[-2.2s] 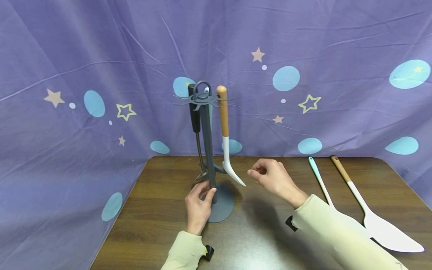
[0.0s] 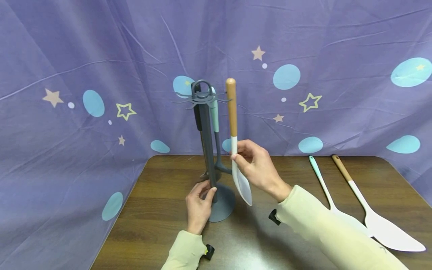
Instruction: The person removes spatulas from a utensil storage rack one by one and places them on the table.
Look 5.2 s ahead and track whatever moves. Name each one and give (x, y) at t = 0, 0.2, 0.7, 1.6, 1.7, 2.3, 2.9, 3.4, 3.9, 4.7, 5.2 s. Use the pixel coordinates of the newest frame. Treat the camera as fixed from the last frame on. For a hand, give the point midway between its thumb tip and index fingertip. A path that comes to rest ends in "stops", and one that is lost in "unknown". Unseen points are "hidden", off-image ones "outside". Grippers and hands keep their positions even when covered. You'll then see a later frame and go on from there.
white spatula with wooden handle: (234, 143) (238, 143) (255, 153) (286, 166) (288, 167) (299, 179) (300, 184) (297, 186) stops
right hand: (227, 153) (232, 153) (249, 162) (281, 174) (285, 175) (295, 187) (297, 192) (294, 194) (295, 194) (284, 181) (258, 180)

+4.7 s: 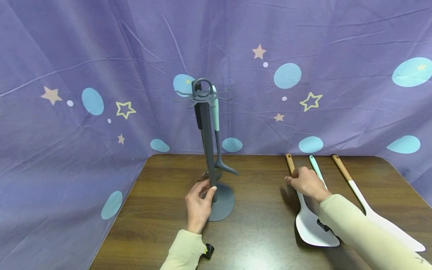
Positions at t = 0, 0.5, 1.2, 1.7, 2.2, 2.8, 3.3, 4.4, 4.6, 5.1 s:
gray spatula with mint handle: (218, 138) (218, 138) (218, 138) (218, 139) (225, 142) (234, 153) (233, 157) (263, 157) (269, 158) (274, 167)
right hand: (284, 181) (259, 179) (222, 158) (209, 147) (218, 154) (226, 165) (226, 168) (255, 169) (260, 170) (267, 175)

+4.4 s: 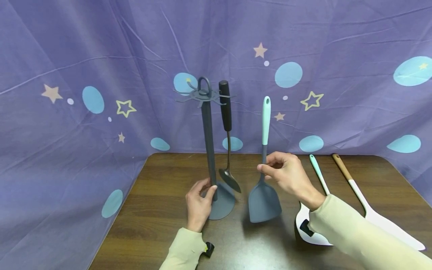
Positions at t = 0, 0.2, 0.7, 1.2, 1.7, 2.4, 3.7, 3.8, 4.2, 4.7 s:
gray spatula with mint handle: (264, 156) (269, 157) (274, 166) (272, 173) (269, 179) (269, 182) (267, 188) stops
right hand: (256, 168) (261, 169) (268, 174) (266, 181) (265, 185) (264, 188) (266, 163) (264, 157) (243, 149) (223, 147)

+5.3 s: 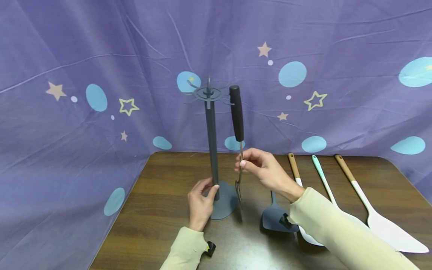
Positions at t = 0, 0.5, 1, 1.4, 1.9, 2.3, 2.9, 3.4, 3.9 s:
steel spatula with black handle: (241, 149) (241, 163) (248, 167) (257, 164) (253, 171) (248, 179) (246, 182) (247, 189) (246, 194)
right hand: (234, 163) (236, 178) (243, 182) (251, 177) (245, 178) (241, 182) (240, 183) (239, 187) (239, 189)

